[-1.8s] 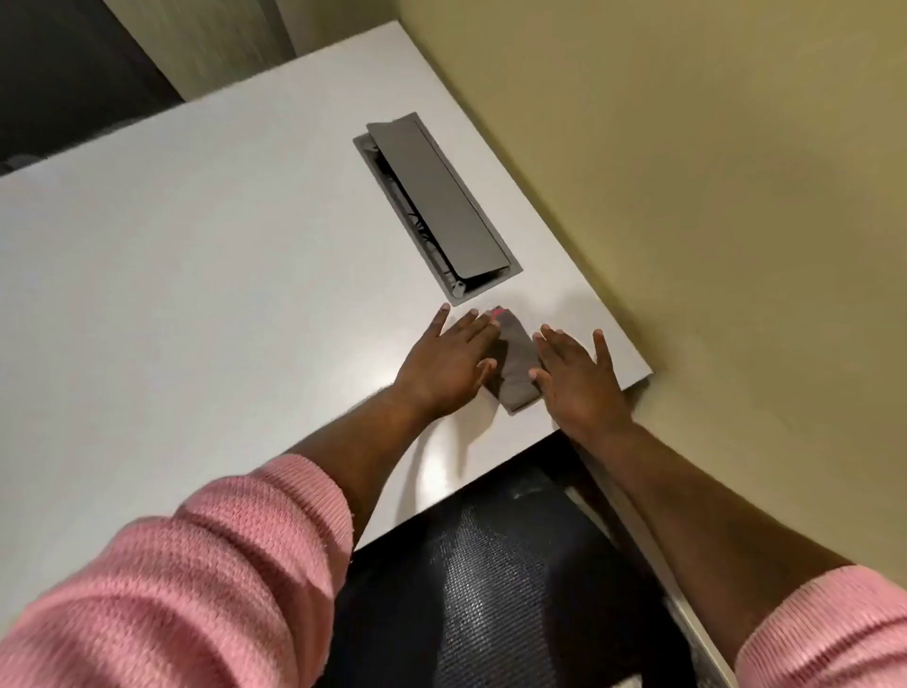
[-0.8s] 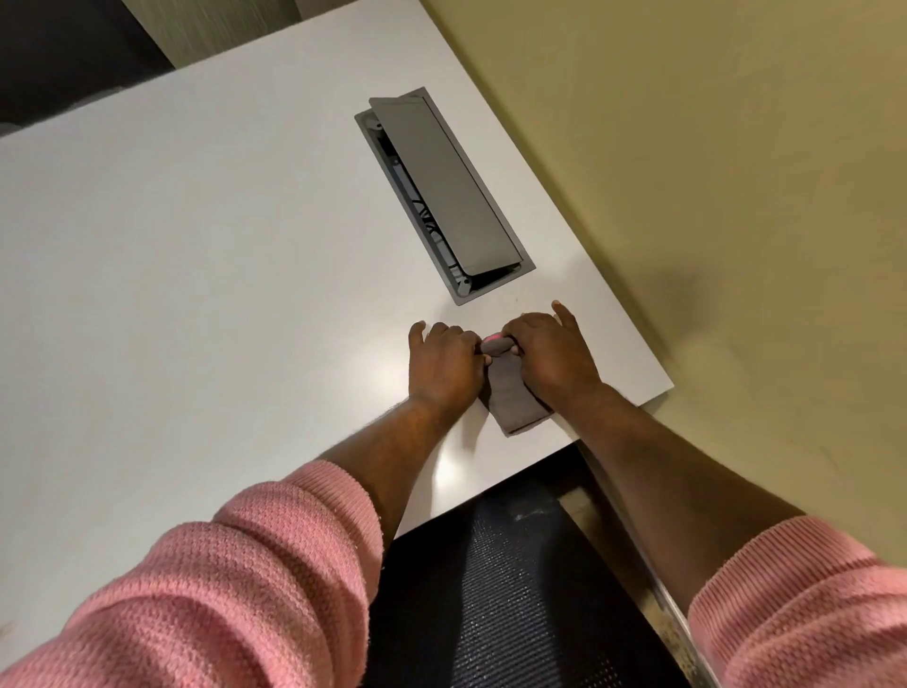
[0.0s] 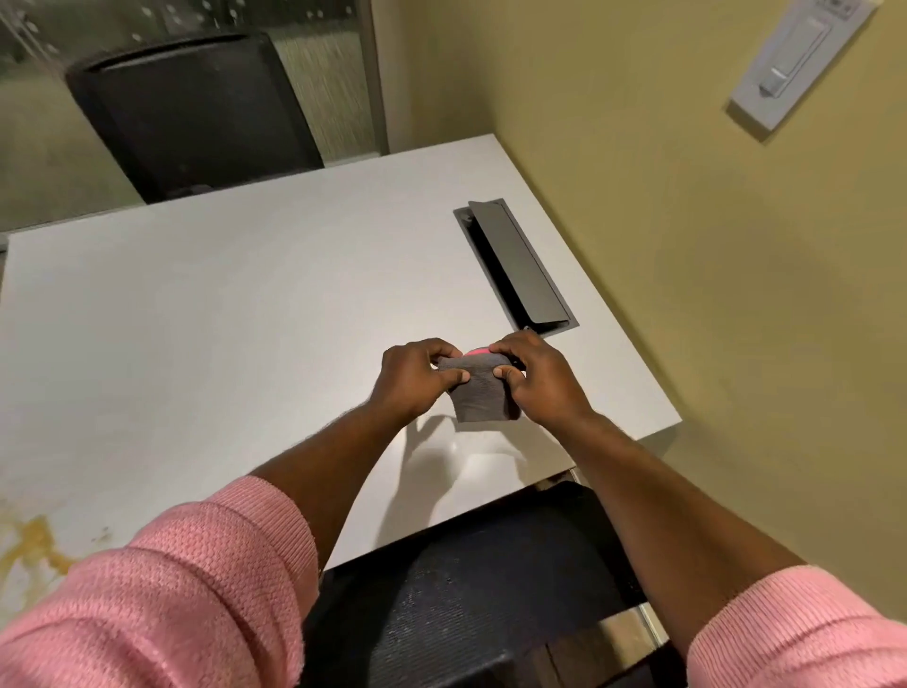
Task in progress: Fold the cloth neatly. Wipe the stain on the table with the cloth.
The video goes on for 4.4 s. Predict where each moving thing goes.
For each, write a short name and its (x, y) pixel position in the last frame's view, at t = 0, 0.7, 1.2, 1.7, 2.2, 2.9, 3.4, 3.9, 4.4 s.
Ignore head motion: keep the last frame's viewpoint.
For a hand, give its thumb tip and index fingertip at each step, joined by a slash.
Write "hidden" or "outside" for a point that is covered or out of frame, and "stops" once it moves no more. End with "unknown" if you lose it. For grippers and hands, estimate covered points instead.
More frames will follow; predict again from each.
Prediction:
folded gray cloth with pink trim: (480, 386) (157, 526) (29, 639) (140, 627) (157, 602) (171, 600) (159, 598) (141, 555) (97, 591)
left hand: (463, 377)/(459, 364) (122, 524)/(124, 499) outside (111, 615)/(111, 600) (174, 613)/(145, 581) (199, 603)/(158, 576) (190, 610)/(153, 582) (165, 552)/(132, 528) (114, 582)/(83, 560)
right hand: (504, 372)/(486, 354) (204, 503)/(143, 476) (70, 596)/(8, 593) (165, 585)/(147, 579) (210, 540)/(200, 508) (220, 535)/(213, 500) (205, 534)/(202, 498) stops

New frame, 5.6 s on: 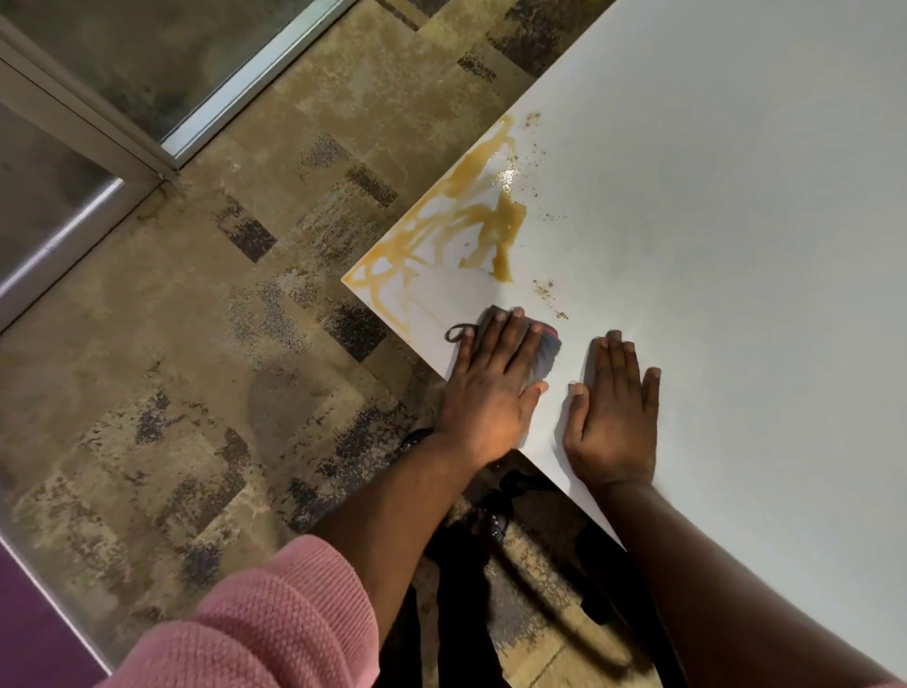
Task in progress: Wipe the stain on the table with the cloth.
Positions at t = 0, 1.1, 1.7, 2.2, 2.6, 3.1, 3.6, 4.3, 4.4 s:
folded gray cloth with pink trim: (512, 357) (483, 374) (406, 301) (408, 287) (428, 282) (461, 245) (505, 264) (552, 308) (565, 347)
left hand: (535, 382)/(528, 326) (501, 380)/(485, 324) (421, 293)/(388, 252) (432, 292)/(404, 243) (445, 294)/(430, 246) (477, 271)/(463, 220) (519, 287)/(510, 234) (572, 344)/(566, 287) (584, 376)/(579, 315)

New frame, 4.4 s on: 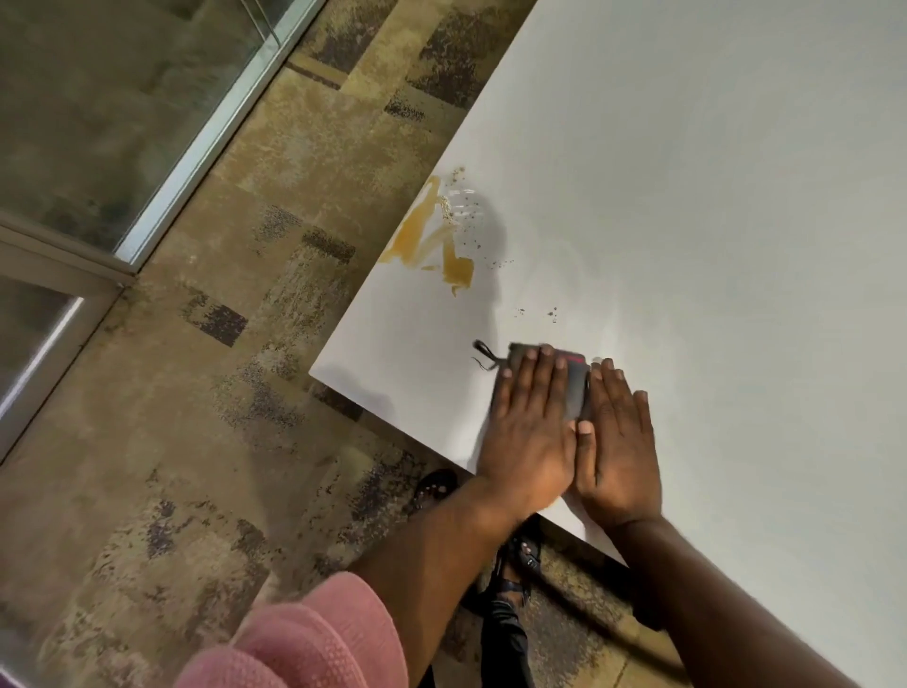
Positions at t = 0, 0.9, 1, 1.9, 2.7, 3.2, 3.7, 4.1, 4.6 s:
folded gray cloth with pink trim: (543, 392) (552, 302) (516, 294) (534, 306) (459, 244) (472, 205) (464, 189) (391, 268) (403, 275)
left hand: (568, 416)/(549, 357) (442, 354)/(409, 307) (442, 355)/(409, 306) (421, 351)/(384, 308) (407, 355)/(369, 315) (409, 356)/(371, 315) (409, 356)/(368, 312) (393, 351)/(360, 310) (440, 274)/(403, 241)
right hand: (585, 421)/(593, 373) (517, 301)/(554, 262) (488, 301)/(519, 258) (513, 313)/(529, 260) (435, 274)/(442, 221) (450, 219)/(465, 170) (443, 206)/(455, 159) (377, 299)/(371, 250) (496, 289)/(502, 243)

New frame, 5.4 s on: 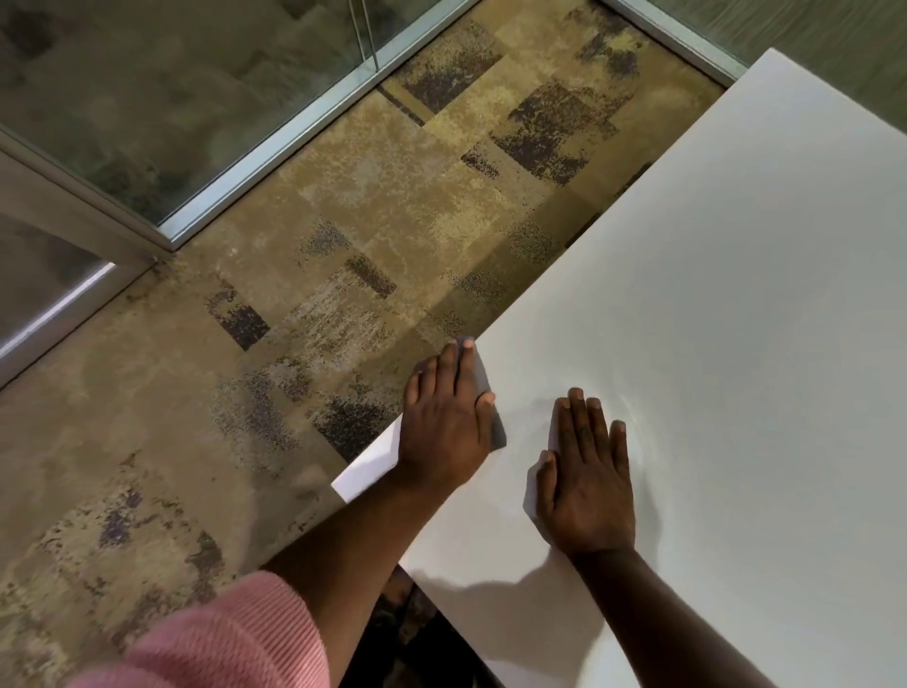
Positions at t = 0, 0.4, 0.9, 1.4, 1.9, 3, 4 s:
folded gray cloth with pink trim: (461, 397) (448, 405) (442, 410) (372, 478) (396, 545) outside (461, 464)
left hand: (476, 390)/(457, 346) (464, 394)/(442, 357) (457, 402)/(432, 369) (370, 451)/(362, 438) (409, 554)/(356, 538) outside/(495, 656) (467, 469)/(451, 411)

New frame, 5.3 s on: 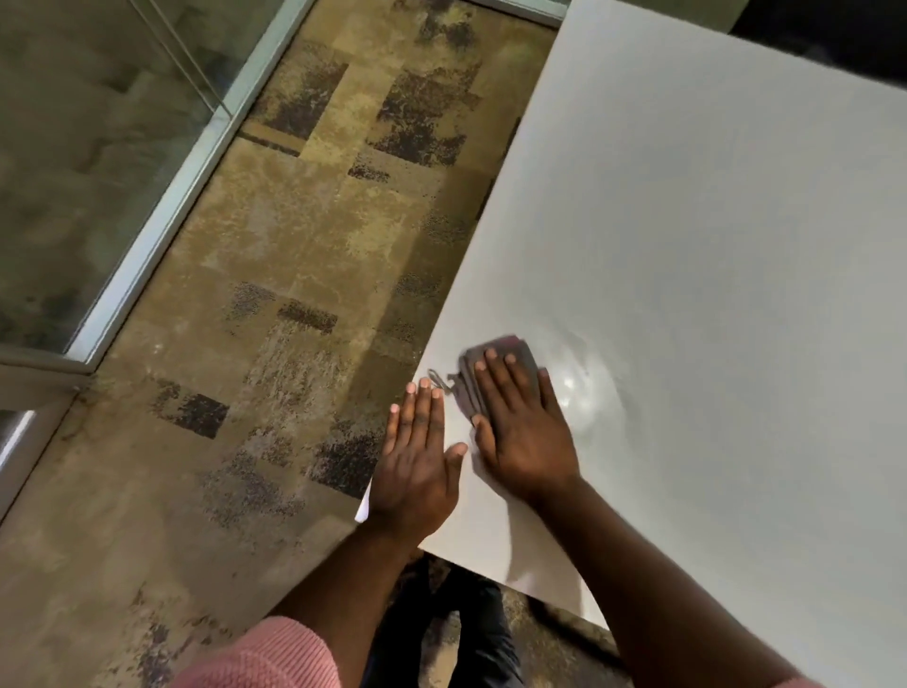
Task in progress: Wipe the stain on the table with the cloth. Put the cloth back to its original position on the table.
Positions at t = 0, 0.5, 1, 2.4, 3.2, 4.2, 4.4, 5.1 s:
folded gray cloth with pink trim: (502, 386) (541, 422) (586, 332) (712, 585) (718, 550) (521, 571) (531, 574) outside
left hand: (457, 441)/(430, 394) (455, 441)/(430, 391) (458, 442)/(428, 391) (454, 443)/(423, 393) (456, 445)/(426, 394) (536, 513)/(562, 506) (539, 522)/(547, 513) outside/(783, 683)
right hand: (492, 412)/(496, 359) (520, 452)/(535, 396) (550, 338)/(581, 299) (674, 579)/(726, 552) (672, 550)/(721, 518) (554, 597)/(572, 571) (569, 604)/(578, 582) outside

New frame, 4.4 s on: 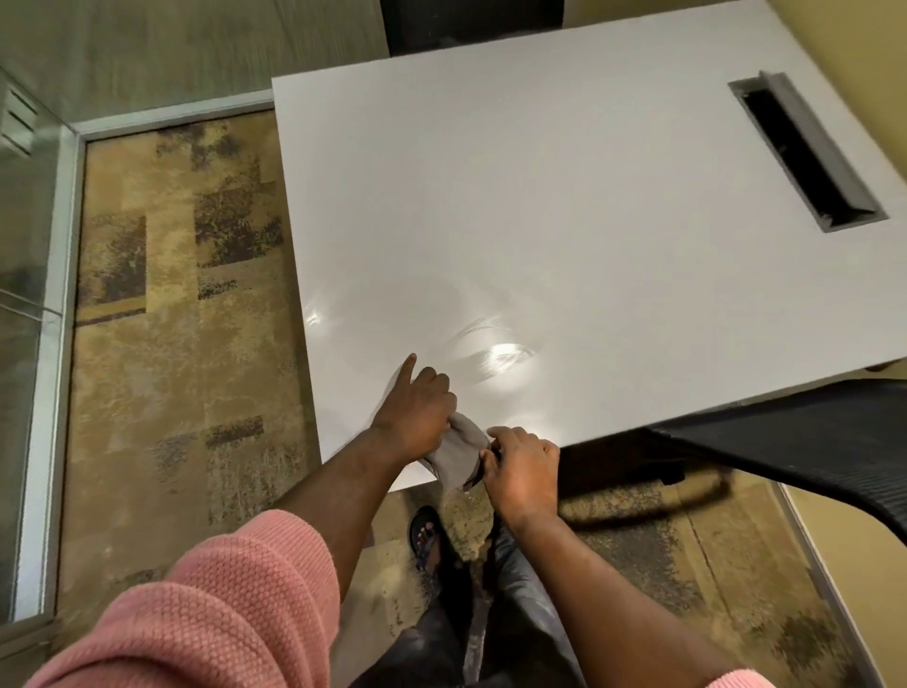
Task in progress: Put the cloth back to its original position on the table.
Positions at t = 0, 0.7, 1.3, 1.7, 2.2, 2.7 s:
folded gray cloth with pink trim: (456, 448) (565, 392) (759, 365) outside outside outside
left hand: (438, 411)/(445, 405) (527, 377)/(535, 365) (730, 332)/(725, 334) outside outside (891, 246)/(894, 253)
right hand: (489, 448)/(490, 433) (620, 402)/(612, 384) (841, 374)/(832, 356) outside outside outside

